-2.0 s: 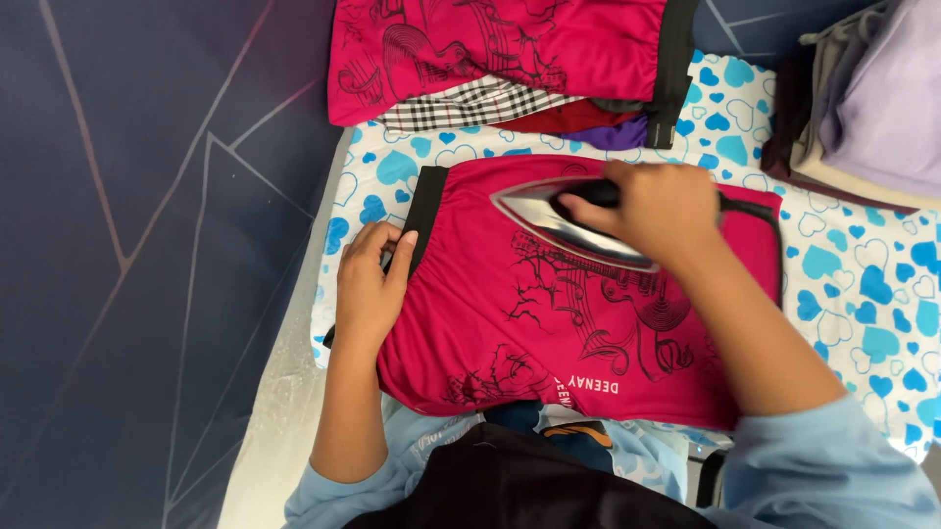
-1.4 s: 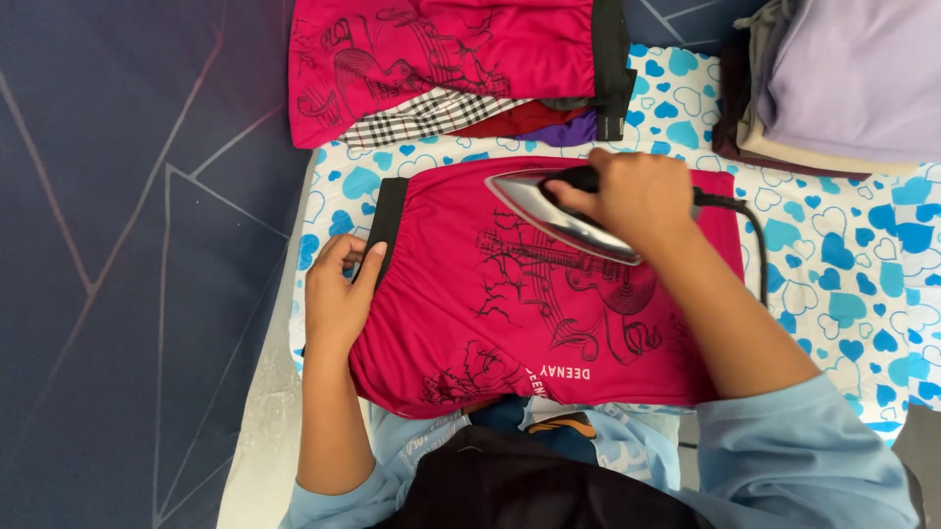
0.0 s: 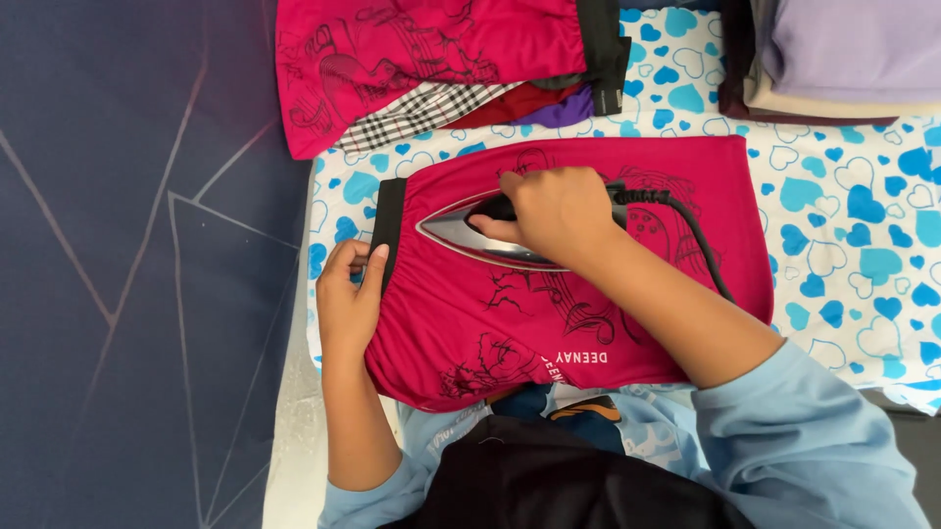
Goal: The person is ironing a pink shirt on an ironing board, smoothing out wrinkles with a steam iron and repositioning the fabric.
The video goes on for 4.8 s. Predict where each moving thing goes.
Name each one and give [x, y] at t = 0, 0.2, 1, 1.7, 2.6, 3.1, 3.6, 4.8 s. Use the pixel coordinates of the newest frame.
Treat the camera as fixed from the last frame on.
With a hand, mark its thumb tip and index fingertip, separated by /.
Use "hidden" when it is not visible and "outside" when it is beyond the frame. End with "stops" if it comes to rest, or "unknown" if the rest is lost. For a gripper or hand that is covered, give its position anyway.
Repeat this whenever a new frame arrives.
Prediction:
black and silver iron: [515, 229] [552, 236] [688, 272] [513, 279] [725, 336] [573, 324] [514, 295] [567, 256]
pink guitar-print shorts with black waistband: [566, 275] [571, 275] [579, 265] [584, 264] [575, 267] [557, 266] stops
left hand: [382, 246]/[382, 258] [382, 247]/[382, 259] [379, 248]/[382, 263] [380, 247]/[382, 262] [376, 249]/[376, 271] [371, 251]/[365, 281] [372, 249]/[372, 278] [371, 249]/[374, 275]
right hand: [482, 223]/[517, 202] [520, 233]/[555, 209] [660, 272]/[702, 249] [476, 282]/[515, 265] [706, 343]/[752, 335] [539, 320]/[600, 311] [482, 301]/[524, 284] [547, 257]/[581, 232]

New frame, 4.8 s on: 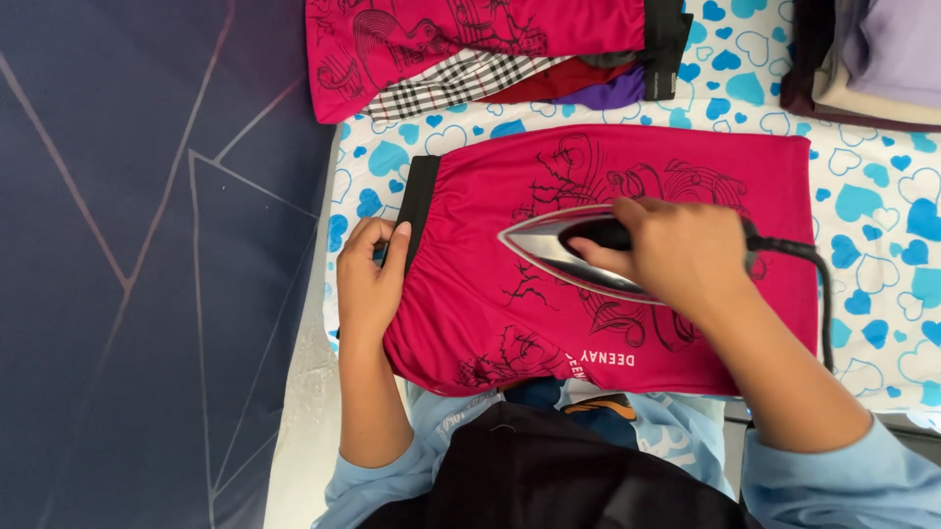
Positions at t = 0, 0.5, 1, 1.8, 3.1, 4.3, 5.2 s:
black and silver iron: [610, 250] [552, 229] [704, 215] [599, 188] [734, 179] [716, 184] [543, 219]
right hand: [589, 249]/[627, 225] [519, 224]/[557, 202] [678, 194]/[743, 188] [577, 181]/[617, 156] [715, 147]/[778, 148] [693, 160]/[755, 162] [508, 213]/[554, 194]

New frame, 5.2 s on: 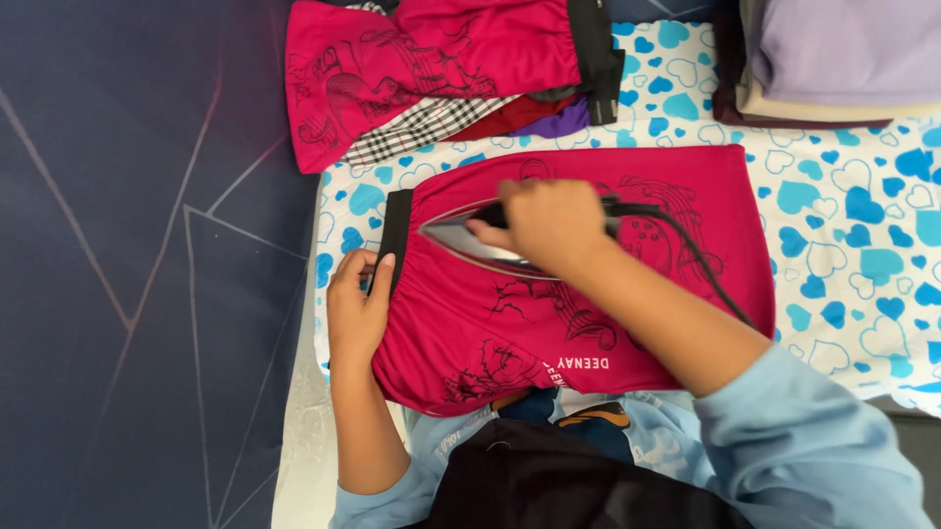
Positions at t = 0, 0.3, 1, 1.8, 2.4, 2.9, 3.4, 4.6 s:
black and silver iron: [507, 235] [508, 240] [698, 238] [523, 272] [611, 288] [735, 330] [589, 331] [728, 315]
pink guitar-print shorts with black waistband: [569, 279] [572, 278] [582, 276] [578, 273] [575, 276] [563, 269] [538, 268] [562, 259]
right hand: [475, 233]/[515, 212] [478, 233]/[515, 214] [674, 216]/[736, 214] [493, 270]/[531, 249] [578, 275]/[644, 268] [720, 325]/[763, 337] [561, 329]/[619, 321] [707, 302]/[770, 316]

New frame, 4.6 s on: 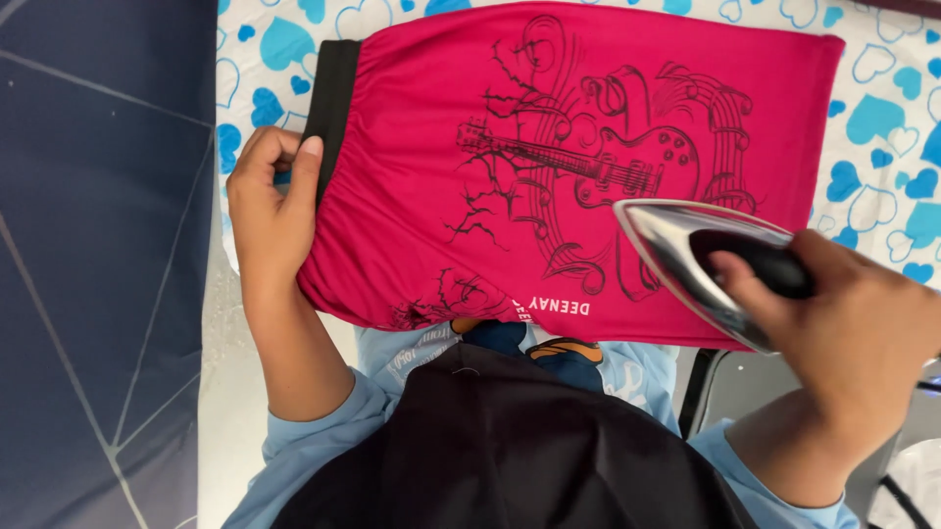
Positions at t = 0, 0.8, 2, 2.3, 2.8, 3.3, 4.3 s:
black and silver iron: [743, 272] [493, 164] [732, 95] [587, 70] [505, 86] [736, 88] [496, 151]
pink guitar-print shorts with black waistband: [559, 176] [519, 183] [531, 198] [516, 199] [531, 206] [524, 200] [568, 213]
right hand: [723, 252]/[793, 281] [451, 146]/[535, 129] [718, 50]/[796, 49] [554, 34]/[642, 24] [472, 66]/[535, 29] [714, 56]/[805, 40] [458, 133]/[517, 103]

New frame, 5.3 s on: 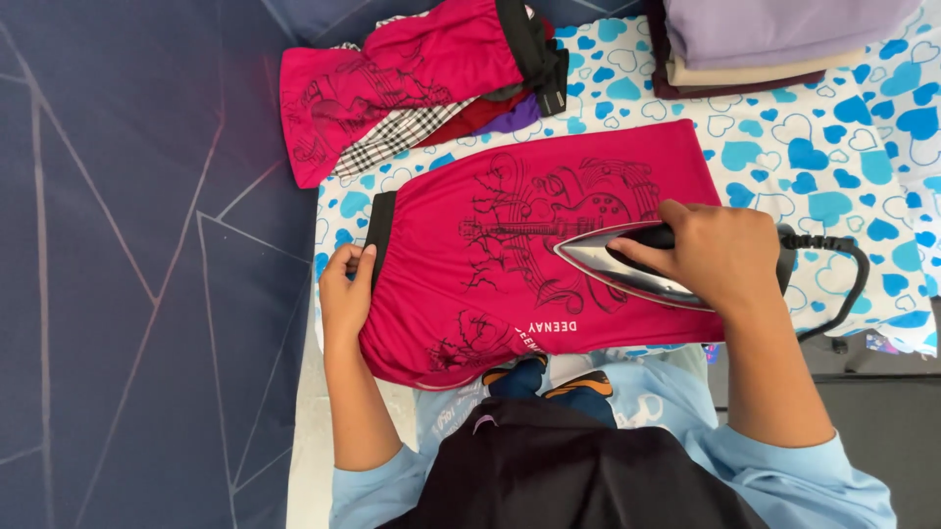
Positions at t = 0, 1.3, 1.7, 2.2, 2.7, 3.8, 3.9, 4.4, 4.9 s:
black and silver iron: [659, 262] [648, 251] [650, 254] [651, 252] [648, 262] [630, 273] [671, 265] [620, 260] [453, 243]
left hand: [368, 248]/[369, 269] [371, 245]/[374, 260] [367, 245]/[366, 268] [369, 244]/[369, 265] [378, 253]/[371, 257] [374, 254]/[372, 266] [373, 254]/[370, 267] [372, 238]/[372, 253] [371, 236]/[370, 245]
right hand: [614, 248]/[681, 237] [619, 237]/[667, 225] [613, 230]/[681, 228] [633, 211]/[674, 227] [642, 231]/[691, 241] [609, 249]/[657, 247] [655, 239]/[708, 240] [594, 236]/[655, 238] [436, 233]/[471, 209]

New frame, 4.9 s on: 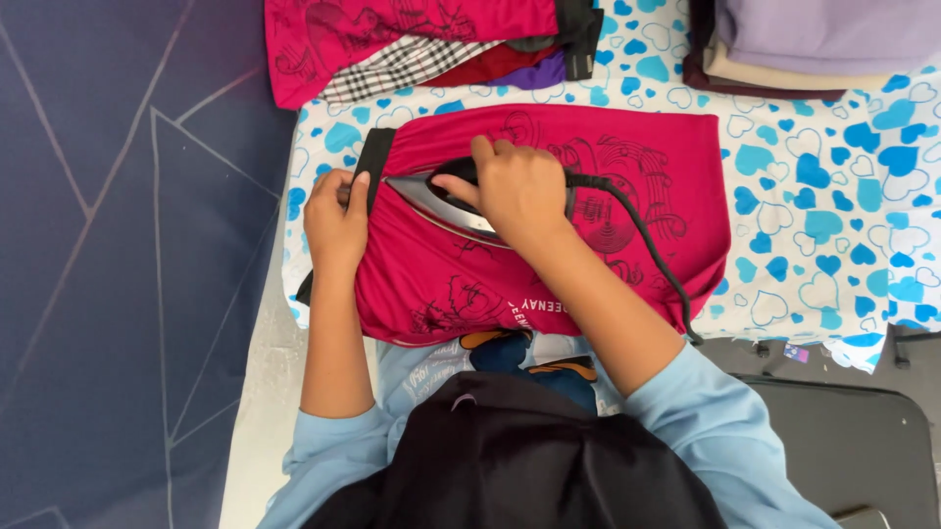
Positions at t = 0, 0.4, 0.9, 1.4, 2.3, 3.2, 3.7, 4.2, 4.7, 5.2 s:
black and silver iron: [463, 200] [554, 194] [673, 172] [540, 163] [629, 164] [709, 210] stops
left hand: [365, 176]/[361, 187] [363, 177]/[365, 188] [380, 137]/[375, 144] [376, 116]/[370, 120] [432, 152]/[403, 106] [544, 242]/[544, 183] [550, 255]/[538, 194] [547, 252]/[538, 196] [560, 249]/[579, 231] [547, 213]/[535, 242]
right hand: [444, 185]/[488, 166] [540, 172]/[588, 158] [666, 133]/[719, 141] [526, 138]/[570, 116] [615, 127]/[669, 131] [563, 262]/[591, 185] [541, 286]/[548, 224] [540, 284]/[554, 219] [557, 288]/[588, 214] [651, 234]/[651, 251]

